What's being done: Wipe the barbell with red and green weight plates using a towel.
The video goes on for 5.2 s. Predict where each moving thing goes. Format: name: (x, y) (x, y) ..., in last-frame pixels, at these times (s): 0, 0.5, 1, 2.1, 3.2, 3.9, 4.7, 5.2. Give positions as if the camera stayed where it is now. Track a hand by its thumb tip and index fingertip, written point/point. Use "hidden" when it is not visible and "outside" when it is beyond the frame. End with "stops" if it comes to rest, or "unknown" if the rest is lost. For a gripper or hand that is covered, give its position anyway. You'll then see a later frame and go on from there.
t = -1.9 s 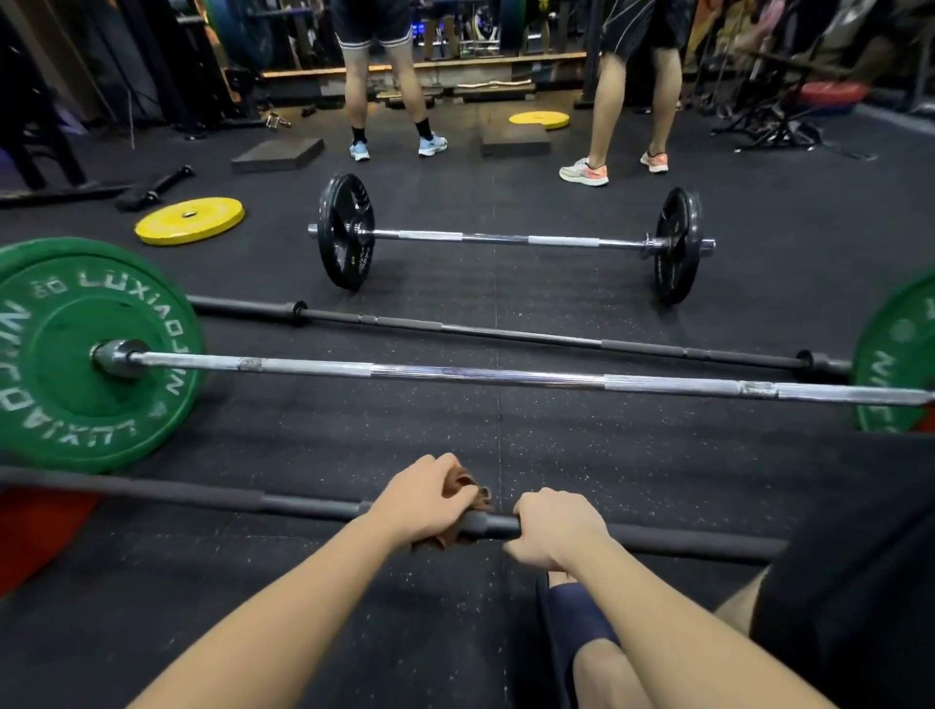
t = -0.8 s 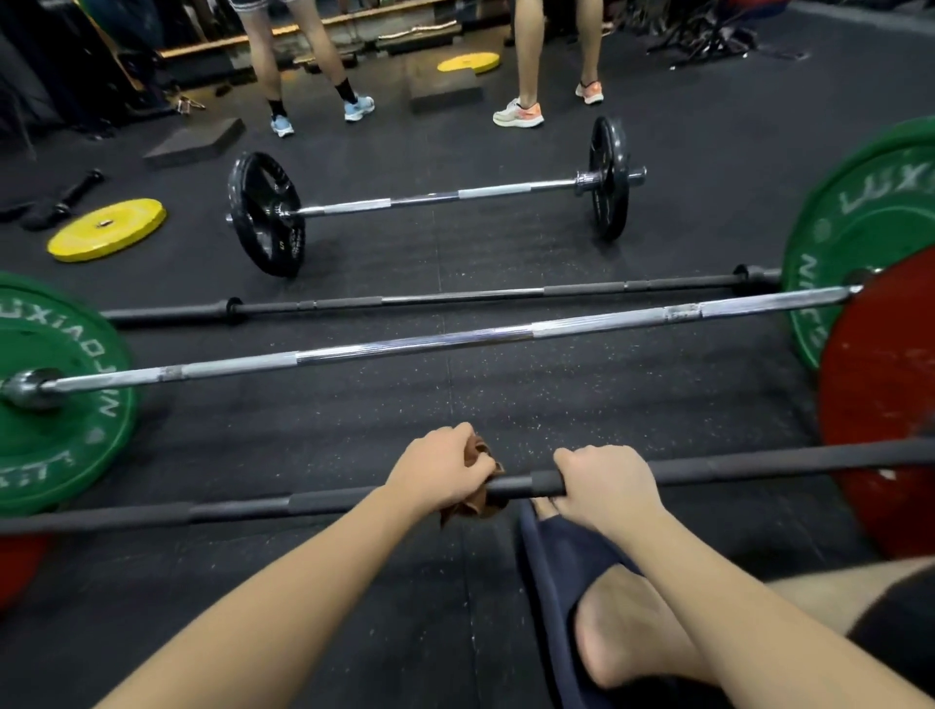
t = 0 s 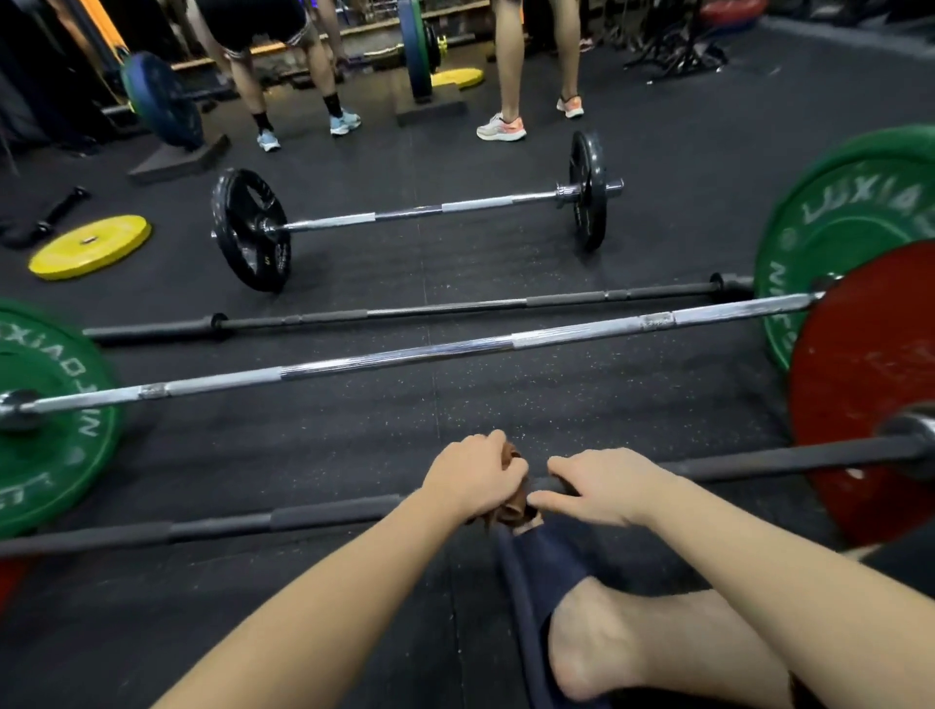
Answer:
brown towel: (510, 493) (498, 486) (616, 466) (499, 474) (592, 475) (599, 473) (671, 467) (683, 471)
left hand: (518, 458)/(500, 461) (518, 460)/(496, 460) (609, 445)/(592, 451) (500, 466)/(510, 461) (599, 451)/(604, 442) (627, 457)/(610, 459) (685, 446)/(682, 434) (704, 448)/(697, 442)
right hand: (530, 498)/(571, 485) (645, 455)/(645, 450) (668, 455)/(645, 431) (666, 464)/(682, 479) (662, 437)/(676, 459) (745, 447)/(747, 465) (753, 434)/(781, 421) (817, 435)/(887, 423)

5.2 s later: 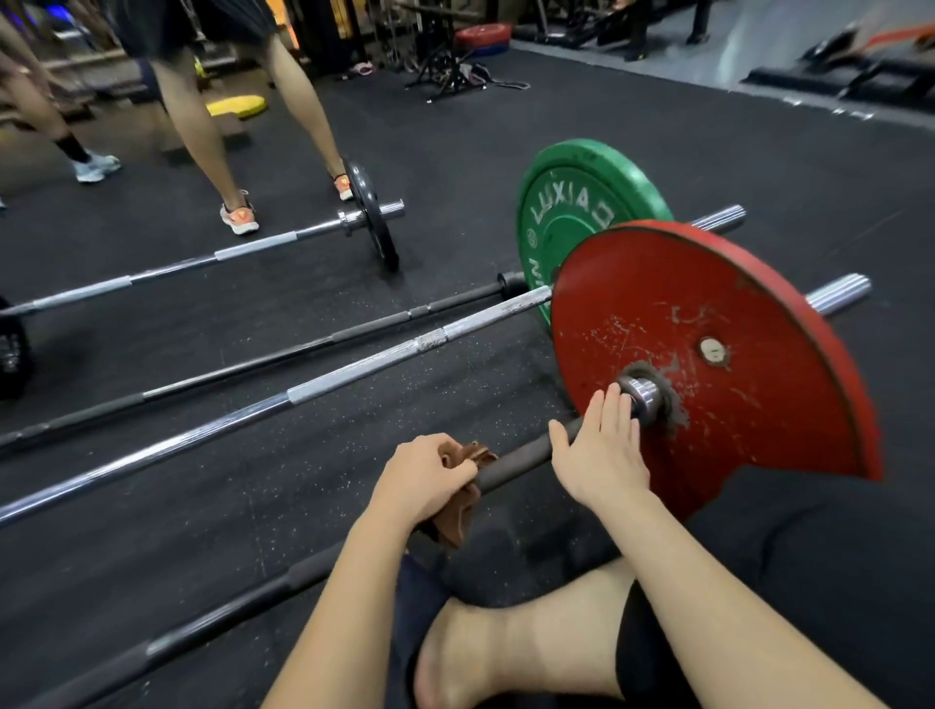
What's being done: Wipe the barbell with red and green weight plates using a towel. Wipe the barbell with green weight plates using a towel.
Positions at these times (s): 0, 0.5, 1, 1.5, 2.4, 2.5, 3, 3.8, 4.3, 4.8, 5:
brown towel: (459, 490) (499, 471) (544, 439) (571, 426) (533, 442) (540, 441) (560, 431) (573, 419) (519, 414) (532, 293) (467, 237)
left hand: (471, 462)/(468, 455) (503, 445)/(502, 445) (550, 424)/(555, 417) (588, 412)/(587, 392) (540, 429)/(550, 423) (544, 425)/(556, 418) (567, 419)/(578, 403) (579, 421)/(580, 396) (520, 397)/(516, 375) (403, 224)/(475, 232) (366, 191)/(439, 182)
right hand: (557, 419)/(607, 390) (581, 425)/(600, 392) (591, 427)/(625, 389) (616, 426)/(650, 386) (649, 425)/(653, 388) (651, 430)/(655, 387) (649, 441)/(656, 388) (639, 422)/(655, 390) (537, 416)/(580, 379) (531, 296)/(538, 270) (466, 241)/(462, 245)

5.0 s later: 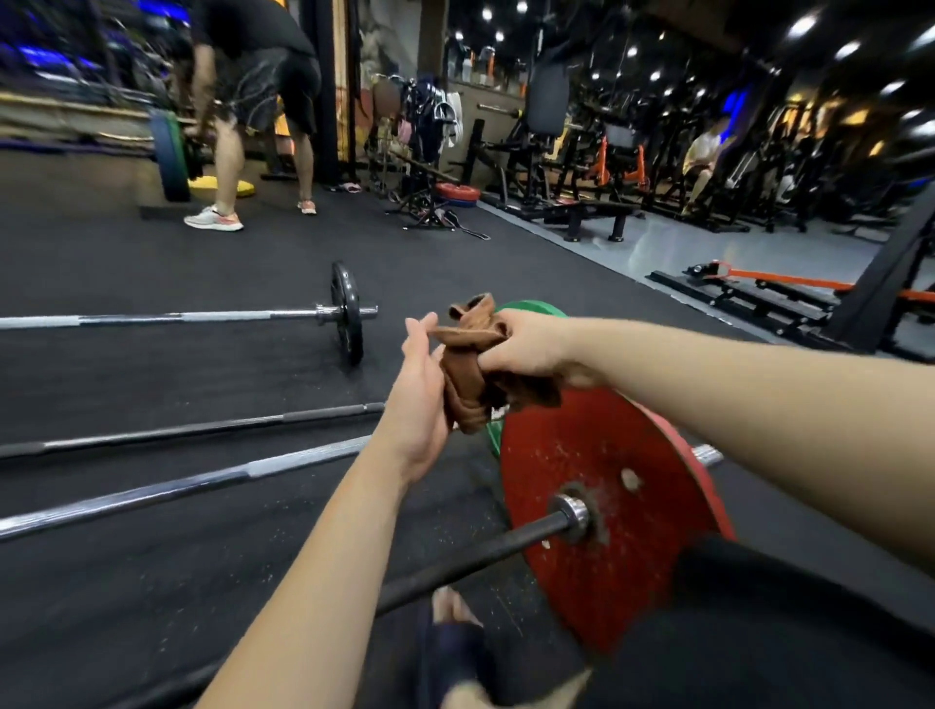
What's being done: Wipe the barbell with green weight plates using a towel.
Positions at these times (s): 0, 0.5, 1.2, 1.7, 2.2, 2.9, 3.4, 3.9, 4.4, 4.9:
brown towel: (479, 365) (435, 416) (481, 406) (519, 394) (528, 449) (538, 432) (520, 454) (503, 457) (474, 462) (464, 466)
chrome barbell with green plates: (117, 500) (117, 500) (132, 509) (120, 534) (131, 554) (112, 549) (101, 552) stops
left hand: (414, 320)/(458, 321) (399, 366)/(418, 374) (347, 427)/(333, 454) (357, 447)/(342, 473) (378, 467)/(361, 499) (371, 459)/(353, 492) stops
right hand: (478, 368)/(474, 370) (424, 422)/(422, 405) (515, 411)/(506, 398) (541, 408)/(542, 390) (558, 478)/(553, 446) (524, 433)/(545, 431) (522, 434)/(531, 434) (503, 434)/(508, 433) (472, 437)/(474, 435) (462, 445)/(459, 440)

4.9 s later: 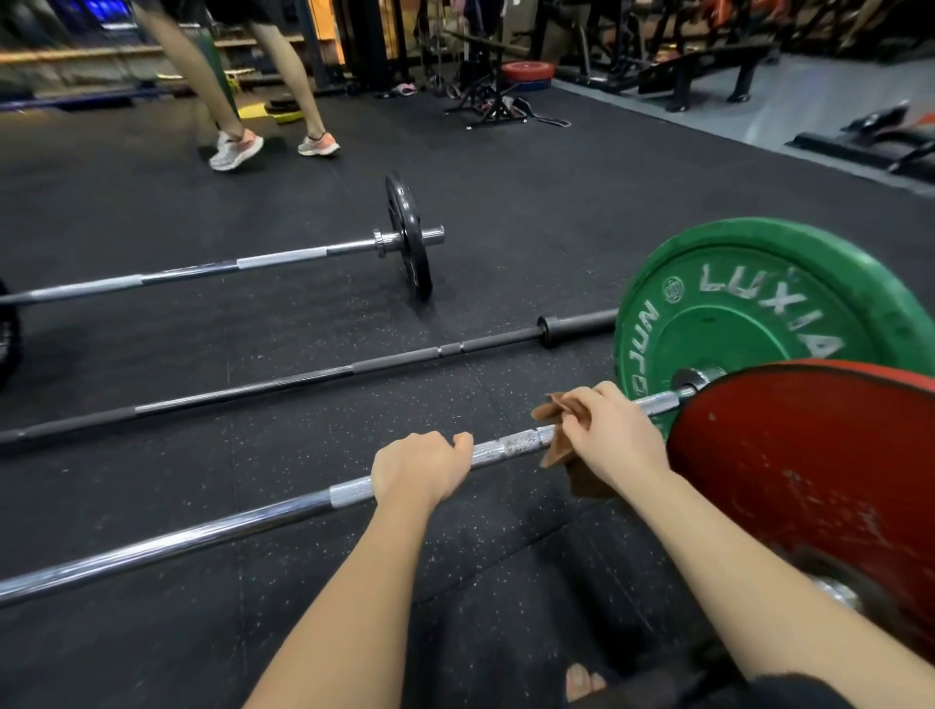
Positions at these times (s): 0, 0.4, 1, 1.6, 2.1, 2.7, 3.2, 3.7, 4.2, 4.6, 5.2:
brown towel: (571, 440) (564, 429) (521, 452) (502, 457) (481, 430) (431, 480) (408, 480) (418, 477) (419, 476) (421, 469) (359, 449)
chrome barbell with green plates: (165, 545) (169, 545) (174, 541) (107, 570) (115, 555) (116, 559) (108, 559) (110, 559) (111, 559) (143, 554) (142, 549)
left hand: (453, 433)/(436, 473) (451, 431)/(434, 475) (449, 430)/(434, 472) (370, 433)/(347, 487) (315, 544)/(335, 505) (327, 499)/(340, 491) (330, 475)/(338, 480) (346, 450)/(334, 490) (352, 445)/(337, 503) (430, 459)/(405, 405) (361, 432)/(340, 431)
right hand: (567, 412)/(563, 404) (571, 405)/(569, 397) (524, 421)/(522, 413) (500, 432)/(498, 421) (488, 425)/(487, 414) (414, 468)/(423, 446) (400, 459)/(395, 448) (401, 453)/(396, 444) (401, 457)/(406, 446) (442, 408)/(402, 426) (483, 434)/(490, 456)

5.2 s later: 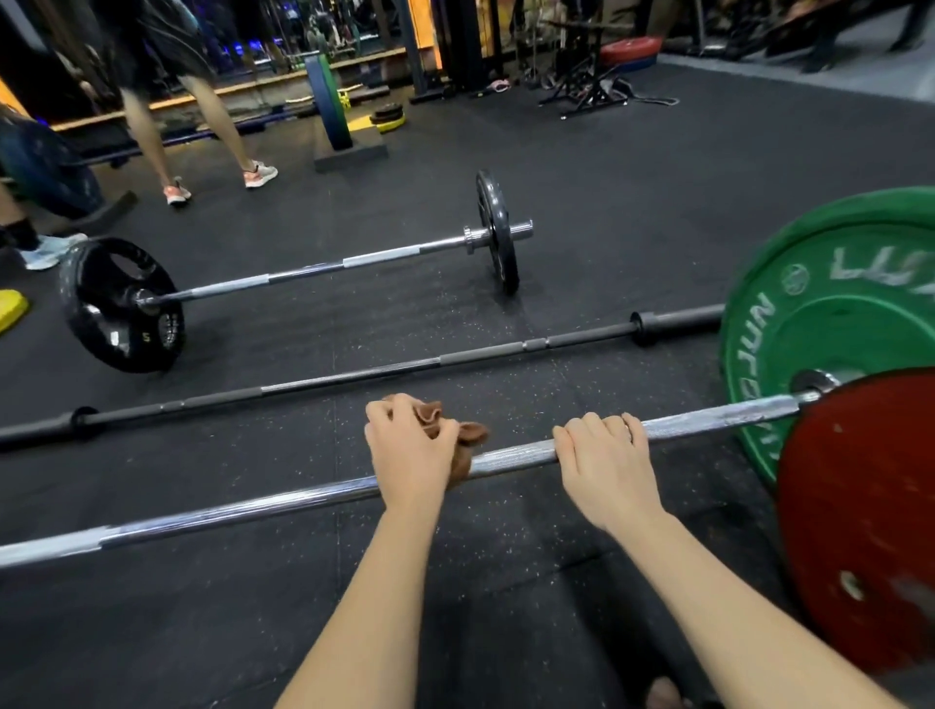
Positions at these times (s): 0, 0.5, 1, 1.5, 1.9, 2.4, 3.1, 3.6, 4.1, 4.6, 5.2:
brown towel: (443, 437) (432, 438) (490, 430) (444, 442) (373, 458) (431, 449) (369, 459) (379, 458) (308, 466) (270, 476) (295, 473)
left hand: (445, 420)/(425, 418) (458, 444)/(435, 436) (516, 457)/(500, 430) (473, 457)/(456, 442) (397, 478)/(380, 457) (453, 472)/(440, 452) (390, 471)/(378, 459) (405, 474)/(392, 462) (336, 477)/(321, 468) (299, 484)/(282, 471) (320, 492)/(300, 479)
right hand: (565, 432)/(572, 455) (569, 431)/(581, 455) (569, 429)/(582, 452) (568, 428)/(580, 453) (573, 430)/(584, 455) (573, 430)/(581, 455) (574, 430)/(581, 457) (480, 440)/(497, 466) (469, 448)/(491, 464) (429, 452)/(444, 470) (390, 466)/(389, 483)

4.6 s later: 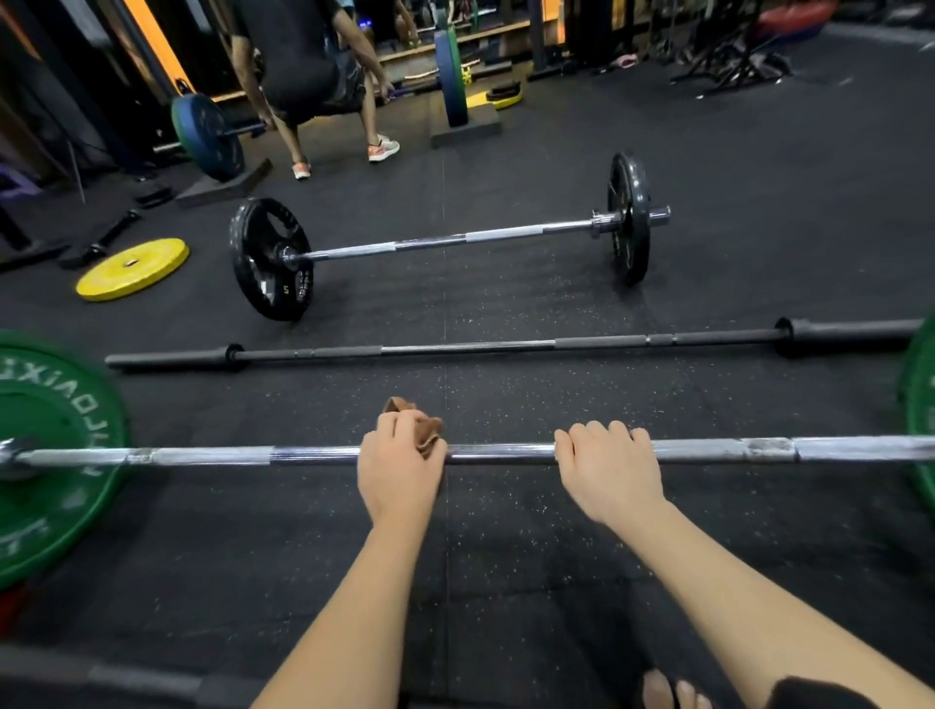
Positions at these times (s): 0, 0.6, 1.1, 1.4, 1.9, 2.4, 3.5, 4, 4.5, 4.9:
brown towel: (415, 428) (439, 429) (423, 430) (331, 439) (349, 449) (322, 433) (208, 449) (248, 449) (236, 431) (204, 439)
chrome barbell with green plates: (415, 455) (403, 454) (403, 454) (415, 453) (421, 453) (370, 453) (345, 453) (316, 455) (328, 457) (333, 453)
left hand: (439, 440)/(425, 426) (459, 451)/(443, 435) (446, 442)/(437, 433) (349, 437)/(341, 427) (367, 446)/(360, 431) (340, 428)/(331, 422) (213, 435)/(208, 431) (260, 443)/(252, 435) (256, 437)/(250, 437) (219, 427)/(213, 430)
right hand: (573, 431)/(579, 451) (528, 438)/(525, 454) (457, 416)/(463, 416) (489, 450)/(462, 408) (442, 452)/(435, 443) (376, 434)/(388, 438) (366, 444)/(354, 447) (289, 426)/(313, 435) (314, 447)/(300, 437) (330, 449)/(295, 427)

